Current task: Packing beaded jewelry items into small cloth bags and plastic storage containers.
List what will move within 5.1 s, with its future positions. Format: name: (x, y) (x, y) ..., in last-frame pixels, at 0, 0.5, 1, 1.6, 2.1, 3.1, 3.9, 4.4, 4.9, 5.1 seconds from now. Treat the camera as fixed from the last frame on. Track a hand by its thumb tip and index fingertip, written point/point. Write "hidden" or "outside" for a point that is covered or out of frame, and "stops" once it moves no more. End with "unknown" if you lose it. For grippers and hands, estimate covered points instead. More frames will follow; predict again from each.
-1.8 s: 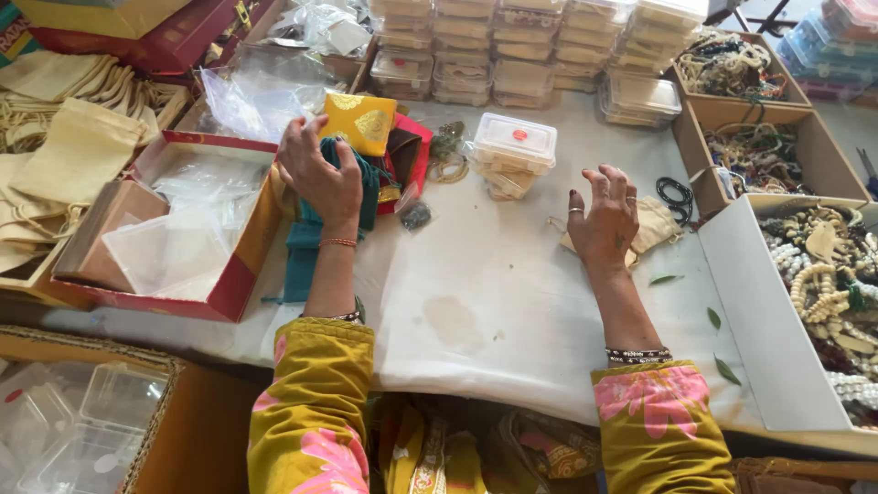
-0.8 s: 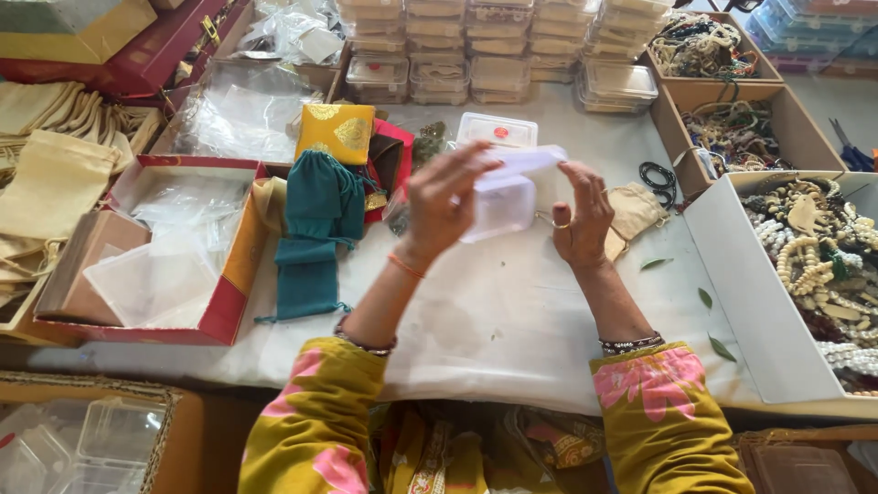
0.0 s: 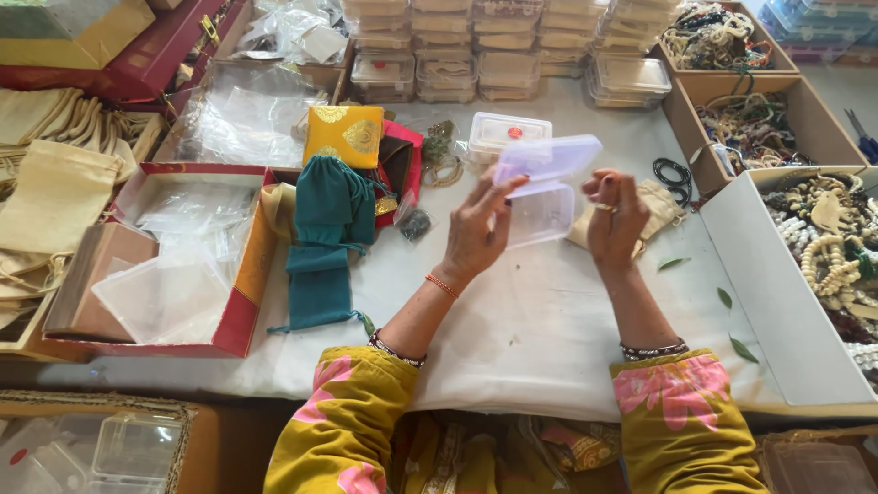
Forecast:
lavender-tinted clear plastic container: (540, 192) (516, 183) (524, 191) (529, 194) (548, 205) (541, 176) (542, 195) (534, 186) (528, 181) (519, 176)
beige cloth drawstring pouch: (584, 231) (584, 231) (583, 234) (608, 204) (609, 204) (527, 194) (530, 228) (527, 214) (525, 210) (518, 205)
left hand: (502, 204)/(525, 176) (486, 198)/(498, 170) (492, 201)/(505, 175) (493, 205)/(511, 174) (523, 211)/(533, 190) (513, 206)/(520, 190) (523, 218)/(528, 181) (513, 204)/(513, 171) (509, 205)/(508, 168) (502, 200)/(500, 163)
right hand: (609, 175)/(596, 176) (608, 182)/(611, 188) (572, 215)/(583, 215) (618, 203)/(621, 184) (643, 194)/(643, 184) (544, 222)/(546, 191) (546, 219)/(544, 199) (541, 217)/(570, 169) (578, 192)/(569, 175) (576, 209)/(570, 183)

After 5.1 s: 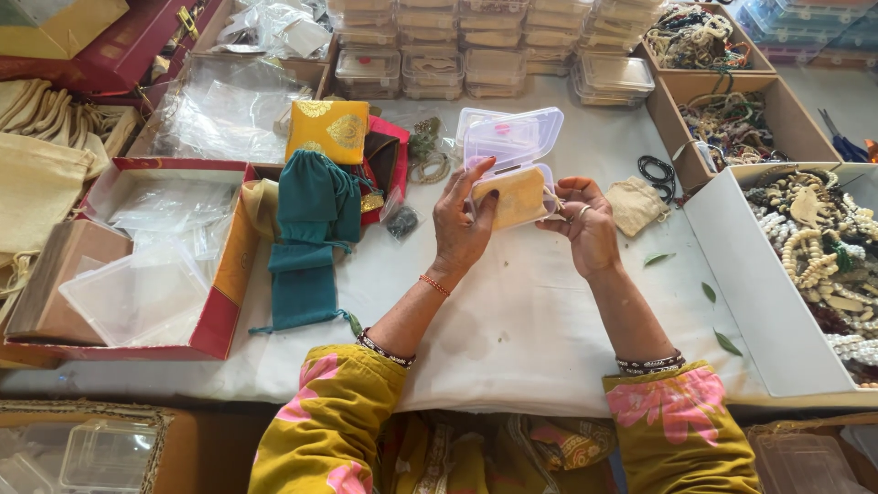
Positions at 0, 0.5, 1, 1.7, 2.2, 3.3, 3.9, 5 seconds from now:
lavender-tinted clear plastic container: (512, 172) (523, 182) (527, 207) (524, 199) (524, 188) (527, 190) (530, 193) (571, 159)
beige cloth drawstring pouch: (512, 199) (518, 208) (524, 218) (524, 202) (524, 191) (526, 192) (530, 196) (574, 162)
left hand: (494, 196)/(493, 159) (501, 205)/(500, 165) (493, 195)/(497, 178) (511, 210)/(495, 161) (513, 206)/(495, 157) (512, 206)/(508, 175) (513, 204)/(513, 174) (485, 190)/(461, 149)
right hand: (568, 206)/(562, 180) (542, 201)/(551, 185) (567, 190)/(558, 177) (570, 187)/(564, 174) (563, 193)/(562, 178) (556, 213)/(562, 171) (543, 203)/(560, 181) (574, 192)/(604, 182)

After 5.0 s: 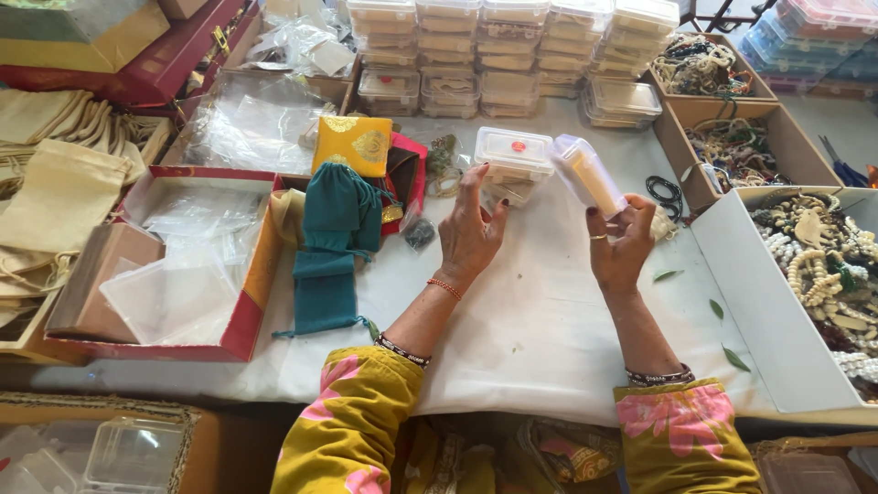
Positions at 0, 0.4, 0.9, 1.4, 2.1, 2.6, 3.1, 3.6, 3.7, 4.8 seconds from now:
lavender-tinted clear plastic container: (590, 176) (568, 154) (519, 135) stops
beige cloth drawstring pouch: (593, 178) (567, 158) (518, 144) stops
clear hinged plastic container: (165, 299) (165, 299) (165, 299) (165, 299) (165, 299) (165, 299) (199, 299) (420, 200) (494, 221) (549, 216)
left hand: (506, 204)/(484, 164) (490, 202)/(472, 164) (494, 211)/(470, 165) (495, 223)/(468, 177) (495, 289)/(480, 246) (202, 256)/(173, 219) (215, 280)/(197, 259) (394, 188)/(373, 172) (464, 196)/(453, 186) (519, 209)/(511, 191)
right hand: (592, 208)/(621, 198) (573, 188)/(610, 176) (546, 179)/(574, 147) (575, 224)/(584, 229) (579, 215)/(586, 219) (579, 214)/(585, 218) (578, 215)/(584, 219) (578, 218)/(584, 221) (577, 219)/(584, 222) (586, 204)/(572, 208)

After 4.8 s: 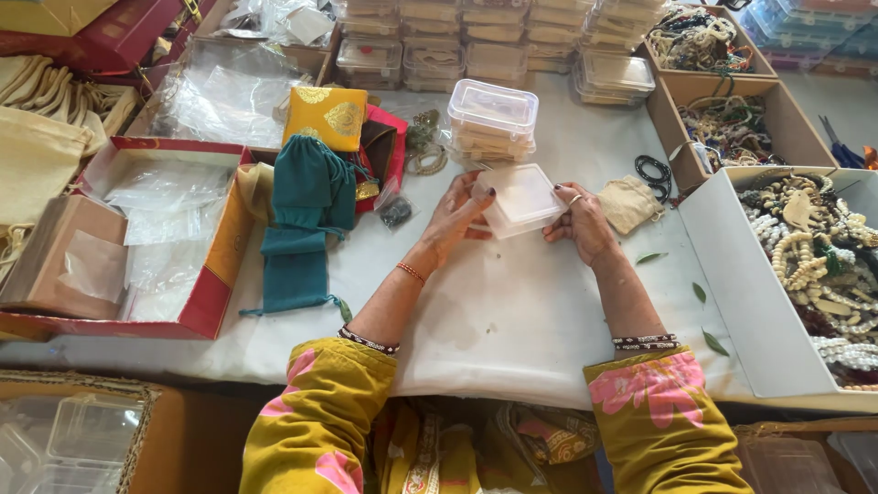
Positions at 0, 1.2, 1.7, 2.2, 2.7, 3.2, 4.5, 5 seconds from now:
clear hinged plastic container: (520, 199) (499, 200) (497, 198) (517, 205) (518, 210) (509, 216) (494, 249) (494, 249)
beige cloth drawstring pouch: (627, 203) (627, 203) (627, 203) (627, 203) (624, 194) (628, 176) (531, 242) (514, 213)
left hand: (488, 191)/(484, 173) (491, 200)/(470, 161) (491, 200)/(471, 164) (477, 188)/(492, 189) (488, 207)/(497, 189) (484, 219)/(490, 188) (527, 231)/(516, 221) (498, 199)/(489, 200)
right hand: (560, 187)/(548, 192) (523, 213)/(529, 193) (539, 198)/(536, 195) (574, 176)/(565, 181) (596, 199)/(614, 186) (674, 170)/(658, 164) (566, 189)/(544, 196) (532, 218)/(539, 198)

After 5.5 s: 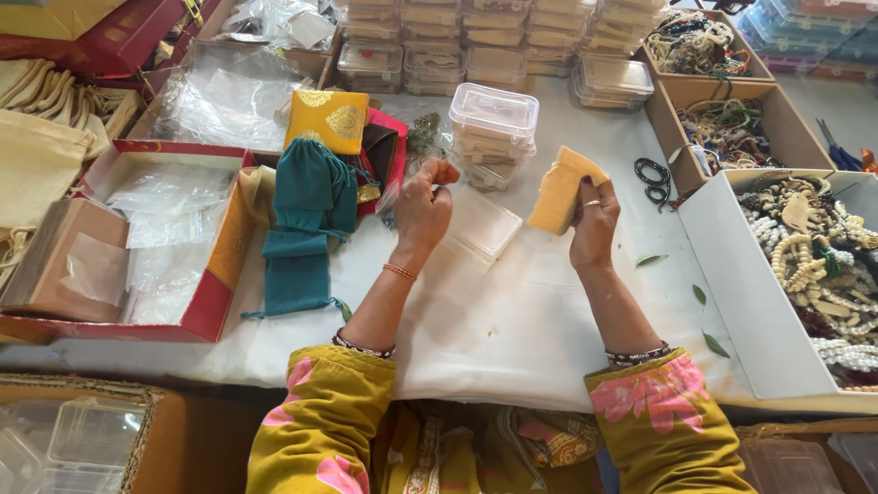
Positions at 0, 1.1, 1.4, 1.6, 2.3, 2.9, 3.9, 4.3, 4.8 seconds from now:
clear hinged plastic container: (479, 224) (523, 260) (530, 255) (522, 261) (525, 260) (504, 229) (499, 224) (502, 228) (503, 220)
beige cloth drawstring pouch: (564, 191) (556, 205) (557, 204) (555, 206) (565, 203) (548, 211) (492, 248) (498, 246) (485, 250)
left hand: (442, 181)/(451, 172) (487, 292)/(523, 241) (508, 264)/(517, 229) (506, 240)/(512, 218) (519, 279)/(524, 233) (485, 198)/(477, 199) (480, 196)/(474, 190) (482, 207)/(473, 195) (483, 209)/(478, 196)
right hand: (589, 180)/(579, 171) (575, 191)/(562, 184) (575, 192)/(562, 185) (574, 193)/(563, 185) (590, 190)/(577, 182) (567, 191)/(569, 191) (516, 242)/(502, 232) (522, 226)/(526, 223) (477, 258)/(481, 251)

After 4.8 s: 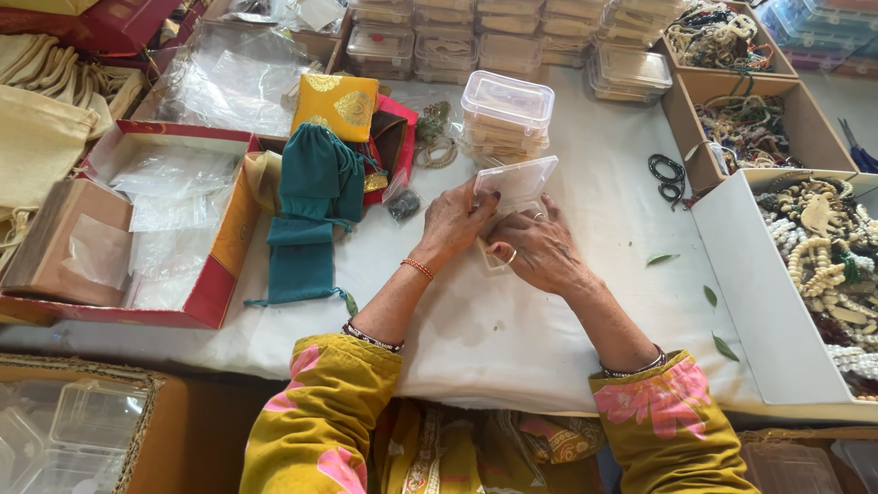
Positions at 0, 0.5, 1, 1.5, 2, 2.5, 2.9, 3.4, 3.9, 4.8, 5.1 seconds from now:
clear hinged plastic container: (516, 210) (514, 217) (525, 237) (520, 232) (517, 220) (527, 206) (531, 211) (527, 206) (529, 208) (535, 203) (544, 194)
beige cloth drawstring pouch: (497, 240) (513, 240) (522, 242) (523, 240) (520, 226) (528, 213) (530, 217) (526, 214) (528, 216) (532, 208) (544, 202)
left hand: (496, 198)/(491, 184) (494, 196)/(490, 183) (522, 278)/(534, 240) (512, 232)/(518, 205) (509, 216)/(509, 198) (510, 202)/(505, 169) (529, 230)/(529, 190) (522, 216)/(515, 186) (523, 219)/(514, 189) (494, 180)/(502, 166) (520, 212)/(518, 163)
right hand: (489, 247)/(492, 241) (579, 189)/(552, 214) (626, 176)/(576, 188) (566, 185)/(544, 188) (559, 196)/(529, 178) (569, 189)/(549, 179) (579, 179)/(538, 192) (573, 182)/(535, 190) (563, 189)/(538, 193) (574, 193)/(557, 177) (592, 175)/(559, 180)

